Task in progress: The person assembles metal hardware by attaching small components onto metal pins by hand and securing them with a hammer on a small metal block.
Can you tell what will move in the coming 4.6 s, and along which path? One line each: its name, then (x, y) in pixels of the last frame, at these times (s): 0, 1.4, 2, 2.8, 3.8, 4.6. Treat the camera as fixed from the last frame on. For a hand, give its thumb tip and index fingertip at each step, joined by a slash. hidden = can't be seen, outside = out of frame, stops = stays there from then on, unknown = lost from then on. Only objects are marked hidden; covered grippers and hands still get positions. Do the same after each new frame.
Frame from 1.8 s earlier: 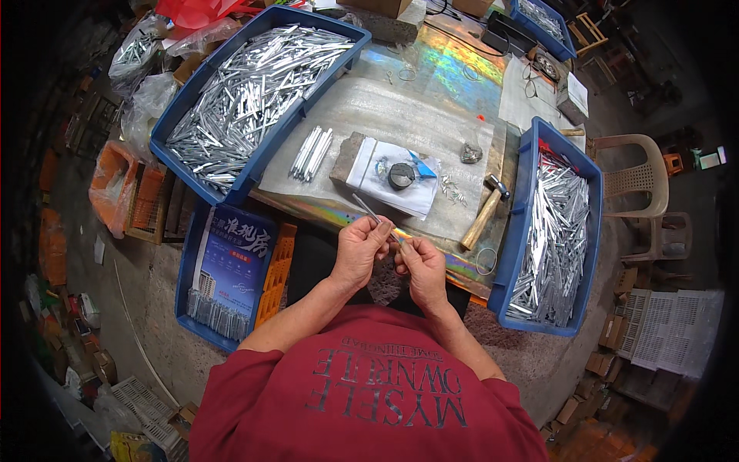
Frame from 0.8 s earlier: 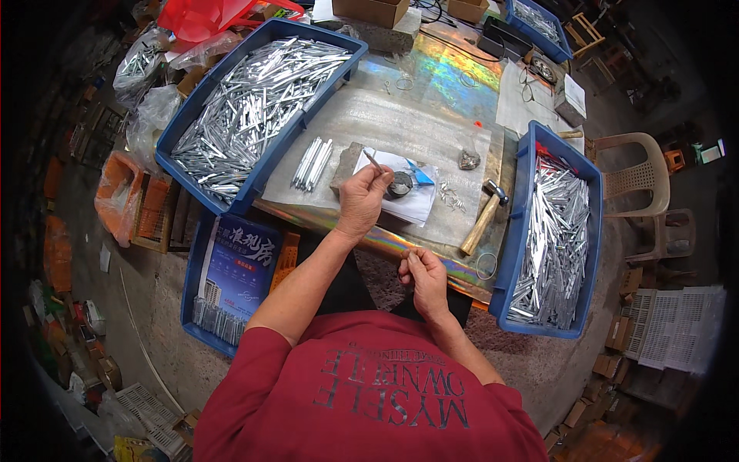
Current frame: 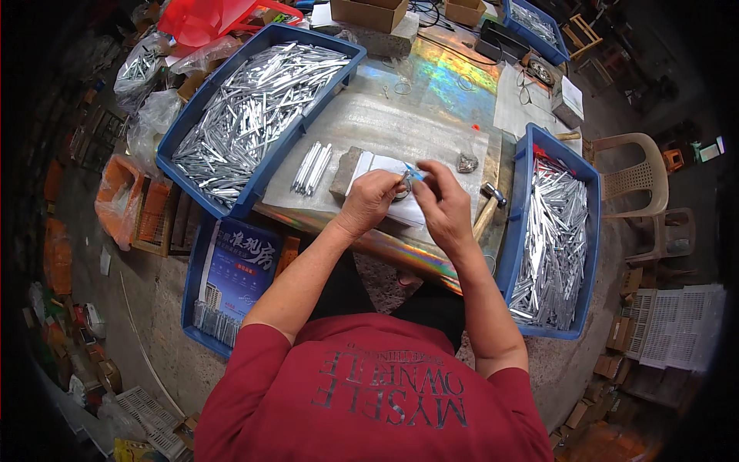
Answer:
hammer with wooden handle: (484, 217) (491, 212) (507, 186) (473, 196) (481, 222) (481, 222)
slim silver metal pin: (406, 179) (406, 196) (407, 197) (409, 199) (399, 218) (412, 252)
left hand: (405, 185)/(400, 184) (404, 188)/(401, 183) (404, 188)/(401, 184) (404, 190)/(403, 187) (398, 211)/(400, 211) (408, 250)/(408, 246)
right hand: (426, 179)/(425, 170) (480, 221)/(484, 211) (487, 231)/(505, 189) (472, 228)/(482, 194) (443, 236)/(457, 213) (420, 244)/(426, 242)

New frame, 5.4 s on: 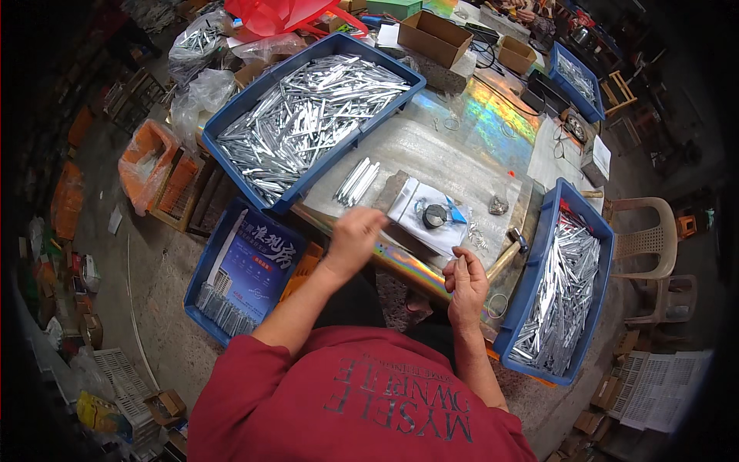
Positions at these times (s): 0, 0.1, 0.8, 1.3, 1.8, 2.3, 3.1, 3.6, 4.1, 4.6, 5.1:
slim silver metal pin: (379, 223) (357, 195) hidden hidden hidden hidden hidden hidden hidden hidden hidden
slim silver metal pin: hidden hidden hidden hidden (277, 130) (375, 228) (412, 259) (419, 262) (420, 288) (414, 271) (410, 255)
left hand: (383, 218)/(382, 218) (365, 199)/(361, 198) (356, 183)/(351, 180) (292, 166)/(294, 163) (273, 136)/(274, 133) (354, 200)/(351, 193) (409, 257)/(416, 255) (407, 246)/(414, 249) (406, 296)/(408, 289) (408, 287)/(410, 286) (413, 269)/(415, 271)
right hand: (464, 257)/(455, 247) (460, 261)/(451, 254) (452, 272)/(443, 271) (445, 276)/(436, 274) (443, 280)/(434, 278) (433, 269)/(421, 267) (427, 278)/(421, 286) (436, 278)/(433, 281) (447, 282)/(448, 277) (484, 255)/(484, 253) (482, 257)/(483, 258)

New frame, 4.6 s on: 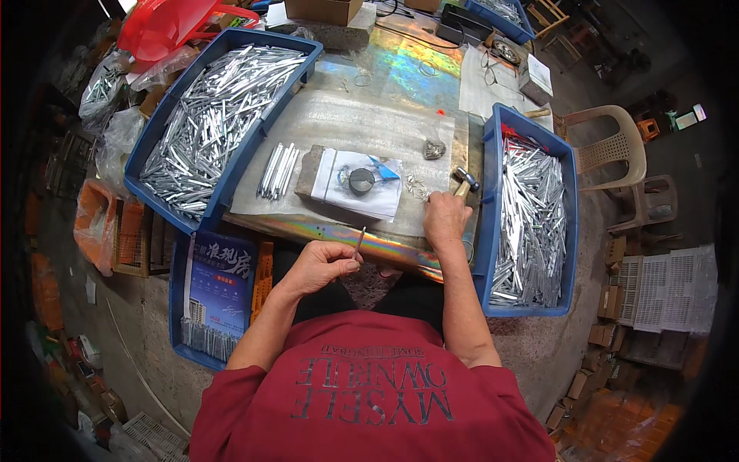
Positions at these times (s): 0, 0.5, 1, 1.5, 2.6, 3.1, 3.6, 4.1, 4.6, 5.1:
slim silver metal pin: (359, 245) (349, 230) (346, 224) (347, 227) (334, 204) (340, 163) (343, 166) (370, 170) (373, 180) (378, 181)
left hand: (358, 264)/(361, 261) (356, 244)/(360, 244) (351, 226)/(356, 225) (353, 228)/(358, 229) (346, 206)/(349, 208) (351, 167)/(352, 169) (353, 170)/(353, 171) (367, 178)/(362, 175) (374, 183)/(371, 178) (376, 178)/(373, 173)
right hand: (434, 205)/(434, 203) (430, 208)/(431, 209) (375, 245)/(373, 230) (372, 244)/(375, 226) (375, 239)/(382, 214) (385, 247)/(385, 228) (387, 250)/(386, 234) (394, 194)/(393, 182) (375, 171)/(376, 171) (376, 196)/(373, 185)

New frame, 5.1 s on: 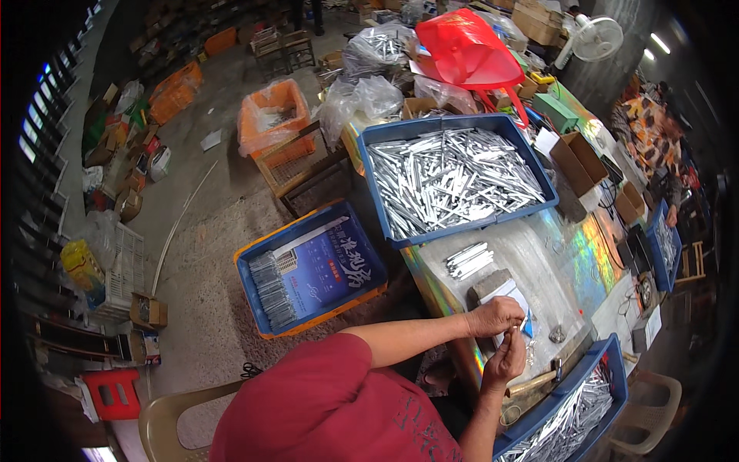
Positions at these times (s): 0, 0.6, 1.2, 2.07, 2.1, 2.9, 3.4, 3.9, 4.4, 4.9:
hammer with wooden handle: (533, 383) (533, 383) (536, 385) (543, 362) (541, 362) (529, 354) (538, 359) (545, 384) (534, 383) (535, 385)
slim silver metal pin: (520, 327) (518, 333) (518, 335) (505, 334) (507, 332) (511, 334) (511, 333) (519, 320) (505, 309) (489, 365)
left hand: (519, 323)/(520, 318) (521, 326)/(521, 323) (518, 329)/(521, 323) (508, 322)/(511, 320) (509, 322)/(512, 319) (513, 324)/(516, 320) (514, 322)/(516, 319) (523, 313)/(523, 310) (514, 310)/(511, 311) (489, 363)/(491, 358)
right hand: (512, 335)/(517, 328) (525, 364)/(536, 356) (528, 384)/(544, 384) (524, 384)/(527, 378) (524, 383)/(527, 377) (515, 383)/(534, 364) (523, 386)/(543, 369) (539, 390)/(549, 383) (519, 390)/(535, 387) (490, 363)/(502, 356)

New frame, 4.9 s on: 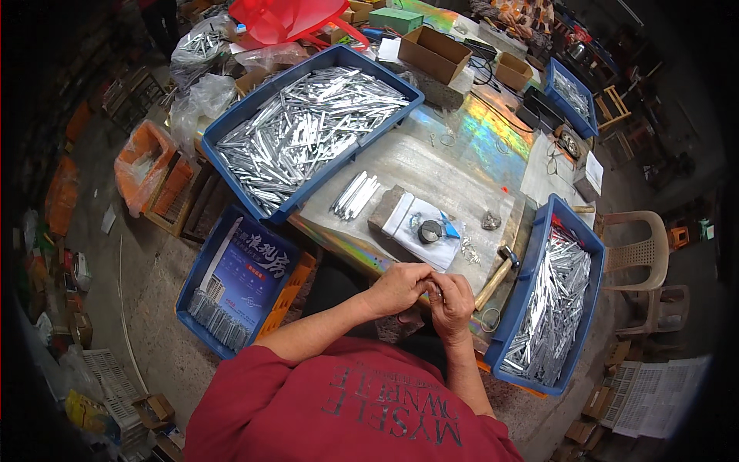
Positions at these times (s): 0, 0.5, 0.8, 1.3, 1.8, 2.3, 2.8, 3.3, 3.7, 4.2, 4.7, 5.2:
slim silver metal pin: (431, 285) (434, 284) (396, 250) hidden hidden hidden hidden hidden hidden hidden hidden hidden
slim silver metal pin: hidden hidden hidden hidden hidden hidden hidden (335, 187) (412, 270) (406, 264) (398, 259) (398, 258)
left hand: (430, 283)/(430, 277) (429, 287)/(426, 281) (396, 250)/(393, 247) (349, 197)/(342, 198) (339, 181)/(334, 182) (302, 177)/(303, 174) (306, 172)/(301, 171) (341, 188)/(340, 184) (394, 262)/(397, 259) (406, 257)/(404, 246) (408, 265)/(409, 269) (408, 266)/(409, 271)
right hand: (429, 284)/(437, 271) (446, 278)/(442, 280) (446, 275)/(443, 264) (446, 287)/(439, 280) (444, 289)/(437, 284) (441, 291)/(433, 287) (437, 291)/(429, 288) (438, 290)/(431, 286) (439, 270)/(424, 274) (428, 278)/(419, 284) (444, 281)/(442, 278) (467, 257)/(467, 259)

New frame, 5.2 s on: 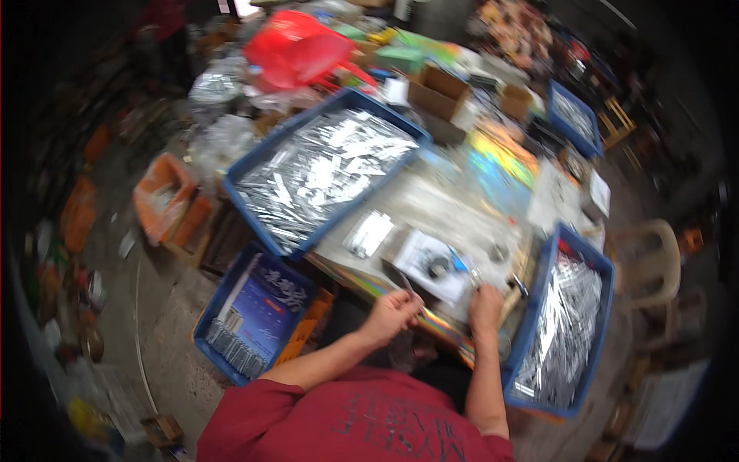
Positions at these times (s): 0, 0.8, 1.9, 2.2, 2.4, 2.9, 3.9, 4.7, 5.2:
slim silver metal pin: (411, 293) (426, 305) (425, 301) (428, 291) (421, 284) (422, 286) stops
left hand: (420, 300)/(421, 305) (432, 295)/(433, 301) (434, 294)/(435, 298) (431, 287)/(433, 296) (424, 283)/(426, 290) (424, 284)/(423, 292) stops
right hand: (479, 290)/(479, 292) (488, 290)/(491, 289) (476, 305)/(476, 296) (464, 309)/(465, 298) (449, 307)/(451, 295) (438, 306)/(441, 295) (437, 307)/(442, 296) (440, 307)/(449, 294) (439, 306)/(434, 309)

